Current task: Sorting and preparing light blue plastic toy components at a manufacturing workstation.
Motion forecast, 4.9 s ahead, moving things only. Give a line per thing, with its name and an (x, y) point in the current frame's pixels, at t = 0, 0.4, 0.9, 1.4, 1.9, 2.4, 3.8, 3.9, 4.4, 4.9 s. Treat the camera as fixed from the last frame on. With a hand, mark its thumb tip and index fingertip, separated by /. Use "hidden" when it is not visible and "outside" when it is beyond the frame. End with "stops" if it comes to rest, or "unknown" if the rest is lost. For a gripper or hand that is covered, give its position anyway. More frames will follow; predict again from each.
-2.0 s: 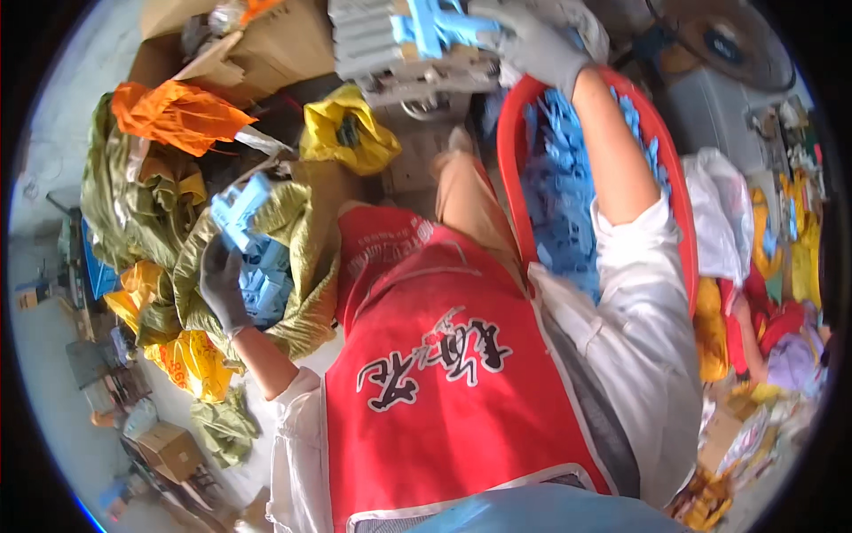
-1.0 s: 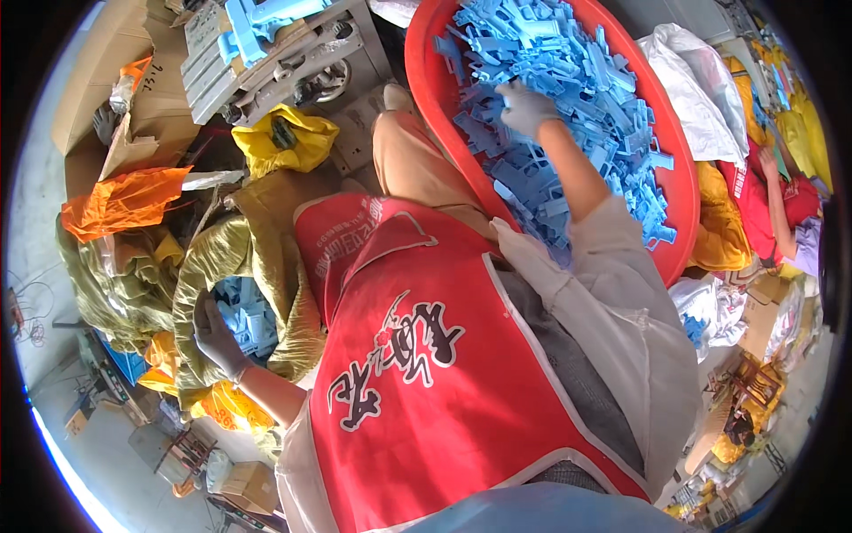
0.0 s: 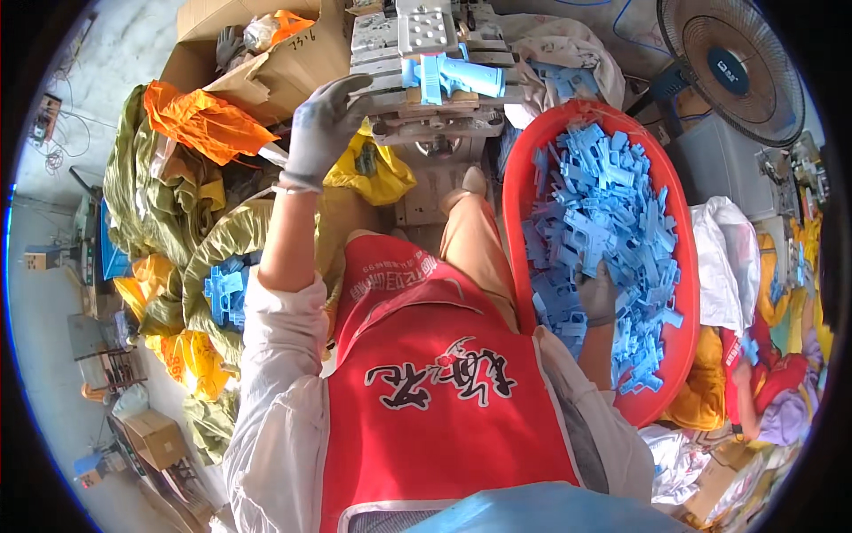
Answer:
light blue toy gun shell: (450, 75) (450, 75) (326, 151) (232, 274) hidden hidden hidden hidden hidden hidden
light blue toy gun shell: (586, 243) (587, 222) (457, 68) (438, 83) (438, 83) (438, 83) (438, 83) (446, 66) (328, 138) (244, 259)
light blue toy gun shell: hidden hidden hidden hidden hidden hidden (590, 166) (569, 121) (441, 67) (449, 89)
left hand: (368, 102)/(365, 82) (410, 83)/(403, 58) (299, 183)/(289, 162) (229, 304)/(218, 296) (251, 263)/(248, 254) (272, 257)/(272, 248) (415, 84)/(411, 60) (415, 83)/(409, 59) (306, 169)/(297, 150) (243, 294)/(231, 283)
right hand: (603, 262)/(594, 252) (587, 248)/(582, 231) (499, 93)/(488, 61) (564, 160)/(563, 138) (577, 254)/(585, 242) (577, 225)/(587, 221) (613, 207)/(614, 188) (603, 165)/(605, 145) (492, 83)/(488, 66) (594, 183)/(591, 173)

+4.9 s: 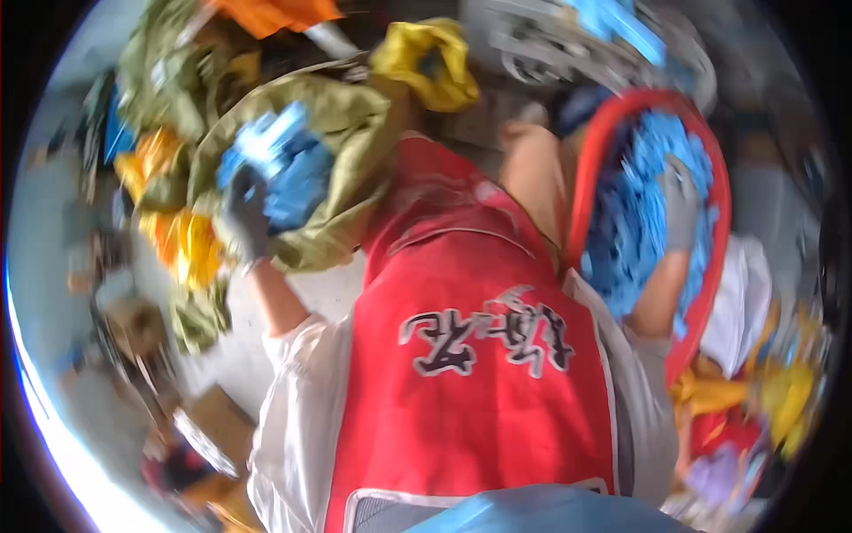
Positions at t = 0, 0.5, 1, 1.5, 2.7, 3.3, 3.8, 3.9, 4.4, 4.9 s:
light blue toy gun shell: (615, 24) (615, 24) (615, 24) (615, 24) outside (287, 115) hidden hidden hidden hidden
light blue toy gun shell: hidden hidden hidden hidden (679, 65) (604, 8) stops
light blue toy gun shell: hidden hidden hidden hidden hidden hidden hidden hidden (609, 208) (644, 192)
left hand: (260, 182)/(248, 168) (287, 141)/(282, 130) (315, 137)/(314, 126) (340, 127)/(342, 115) (440, 1)/outside (269, 162)/(258, 151) (242, 167)/(238, 157) (263, 148)/(260, 137) (333, 90)/(335, 76) (534, 0)/outside
right hand: (669, 169)/(667, 157) (608, 245)/(626, 240) (603, 205)/(617, 194) (621, 219)/(631, 198) (693, 115)/(695, 94) (664, 64)/(662, 42) (614, 219)/(621, 214) (599, 218)/(613, 213) (608, 224)/(615, 211) (644, 222)/(643, 204)

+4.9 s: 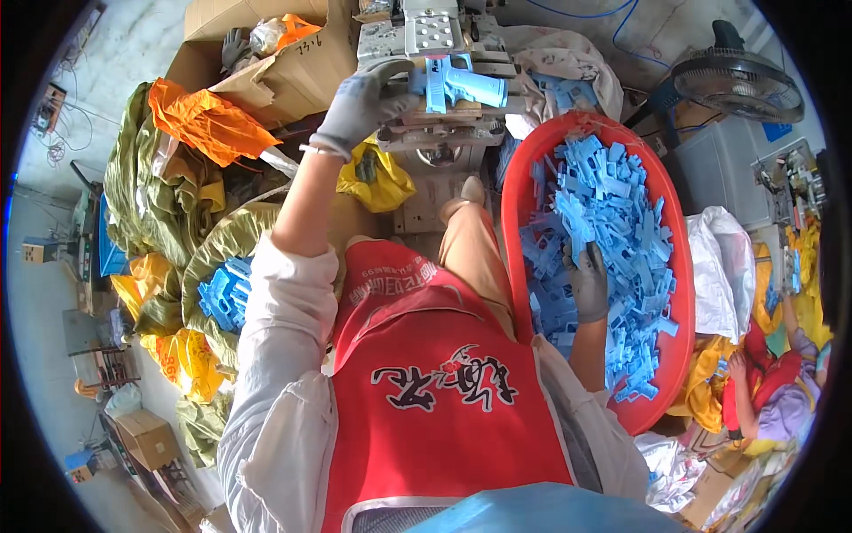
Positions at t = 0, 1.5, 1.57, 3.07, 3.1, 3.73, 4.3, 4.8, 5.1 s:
light blue toy gun shell: (575, 224) hidden hidden (458, 82) (458, 82) (283, 203) hidden hidden hidden
light blue toy gun shell: hidden hidden hidden (570, 205) (573, 200) (450, 83) (453, 86) stops
left hand: (412, 97)/(408, 66) (228, 284)/(223, 275) (240, 270)/(236, 260) (414, 89)/(410, 59) (414, 87)/(410, 59) (266, 238)/(255, 220) (199, 287)/(193, 278) (247, 253)/(245, 240) (261, 234)/(262, 223)
right hand: (584, 251)/(580, 235) (578, 270)/(581, 258) (571, 280)/(573, 268) (585, 242)/(586, 223) (588, 235)/(588, 216) (497, 98)/(484, 72) (558, 259)/(561, 248) (537, 238)/(546, 223) (573, 291)/(583, 275)

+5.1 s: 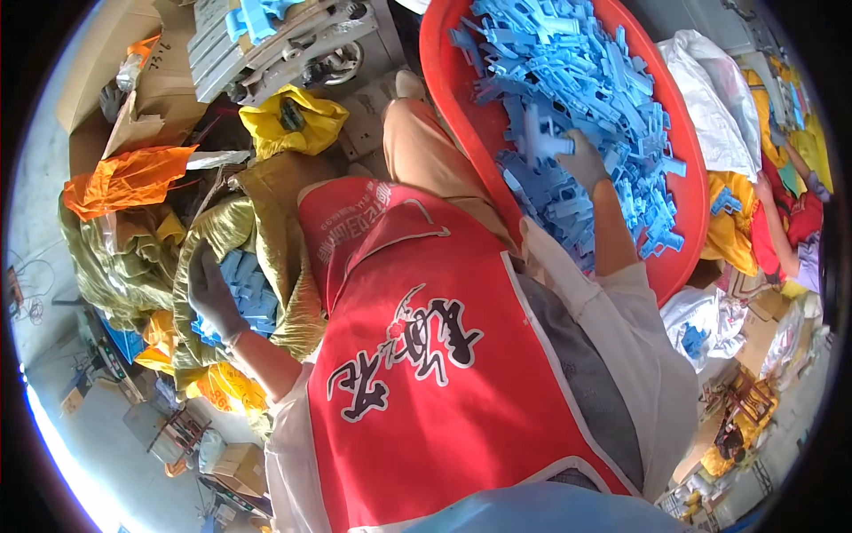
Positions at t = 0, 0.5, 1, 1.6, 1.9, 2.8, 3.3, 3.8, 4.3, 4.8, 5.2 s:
light blue toy gun shell: (258, 16) (258, 16) (258, 16) (177, 200) (185, 262) hidden hidden hidden hidden hidden hidden
light blue toy gun shell: (543, 136) (540, 83) (526, 59) outside (272, 10) (268, 11) (268, 11) (268, 11) (268, 11) outside (199, 163)
light blue toy gun shell: hidden hidden hidden hidden hidden hidden hidden hidden (546, 91) outside (265, 2)
left hand: (204, 254)/(201, 243) (206, 111)/(190, 97) (253, 35)/(237, 9) (195, 229)/(174, 219) (202, 293)/(184, 287) (191, 280)/(187, 272) (199, 284)/(195, 274) (207, 255)/(202, 244) (197, 167)/(191, 150) (244, 33)/(232, 12) (209, 201)/(194, 186)
right hand: (557, 155)/(563, 134) (562, 114)/(558, 98) (556, 95)/(548, 74) outside outside (552, 161)/(537, 133) (567, 156)/(551, 135) (541, 113)/(518, 98) (553, 121)/(562, 95) (517, 7)/outside outside

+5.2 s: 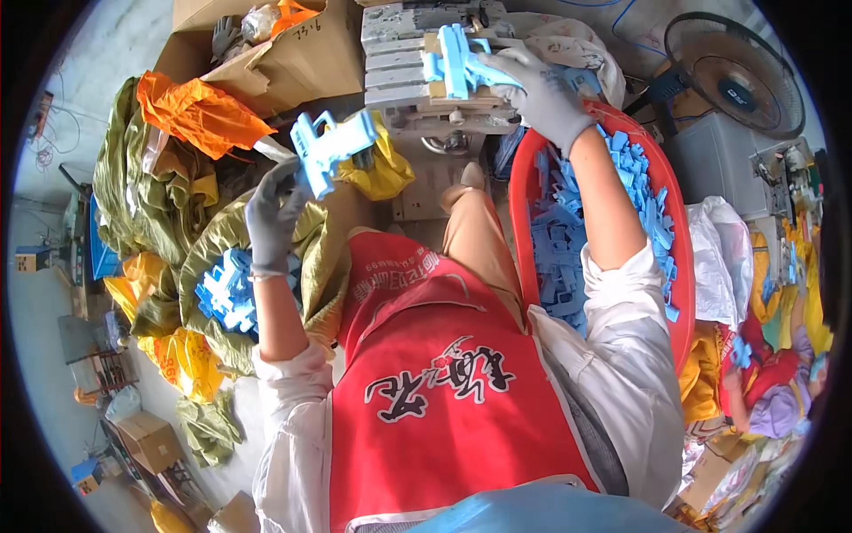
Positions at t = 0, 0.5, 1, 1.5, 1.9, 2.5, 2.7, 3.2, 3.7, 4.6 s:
light blue toy gun shell: (329, 148) (228, 274) hidden hidden hidden hidden hidden hidden hidden hidden
light blue toy gun shell: (466, 63) (481, 78) (481, 78) (481, 78) (481, 78) (481, 78) (460, 48) (280, 194) hidden hidden
light blue toy gun shell: hidden hidden hidden hidden hidden (601, 180) (585, 110) (472, 71) (475, 86) (475, 86)
left hand: (304, 184)/(296, 163) (234, 306)/(219, 293) (258, 261)/(252, 247) (274, 242)/(272, 229) (293, 230)/(292, 215) (431, 75)/(433, 47) (407, 73)/(400, 46) (264, 233)/(250, 214) (197, 285)/(190, 278) (282, 226)/(282, 211)
right hand: (501, 85)/(486, 56) (577, 188)/(575, 172) (563, 268)/(561, 244) (587, 238)/(597, 228) (561, 240)/(578, 230) (601, 214)/(604, 195) (586, 146)/(595, 119) (513, 86)/(497, 60) (562, 250)/(567, 237) (549, 240)/(546, 228)

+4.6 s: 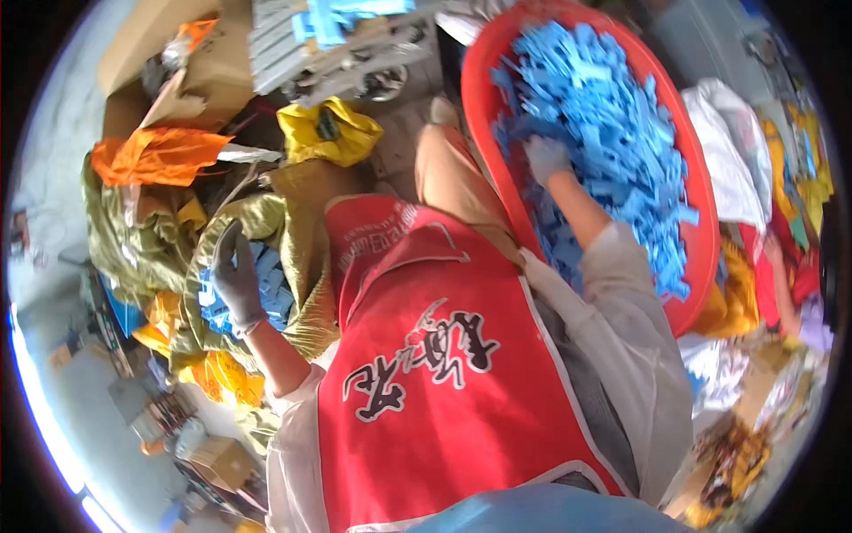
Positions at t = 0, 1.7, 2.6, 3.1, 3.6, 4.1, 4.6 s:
light blue toy gun shell: (343, 13) (201, 256) hidden hidden hidden hidden hidden
light blue toy gun shell: hidden (354, 24) (341, 12) (341, 12) (341, 12) (286, 41) (193, 251)
light blue toy gun shell: hidden hidden hidden (547, 169) (551, 129) outside outside
left hand: (240, 234)/(237, 220) (213, 293)/(204, 285) (229, 235)/(225, 222) (255, 146)/(253, 131) (306, 45)/(292, 15) (269, 81)/(256, 64) (208, 286)/(196, 282)
right hand: (536, 158)/(530, 145) outside (536, 194)/(555, 177) (544, 191)/(556, 172) (568, 154)/(558, 137) (484, 34)/outside (395, 10)/outside

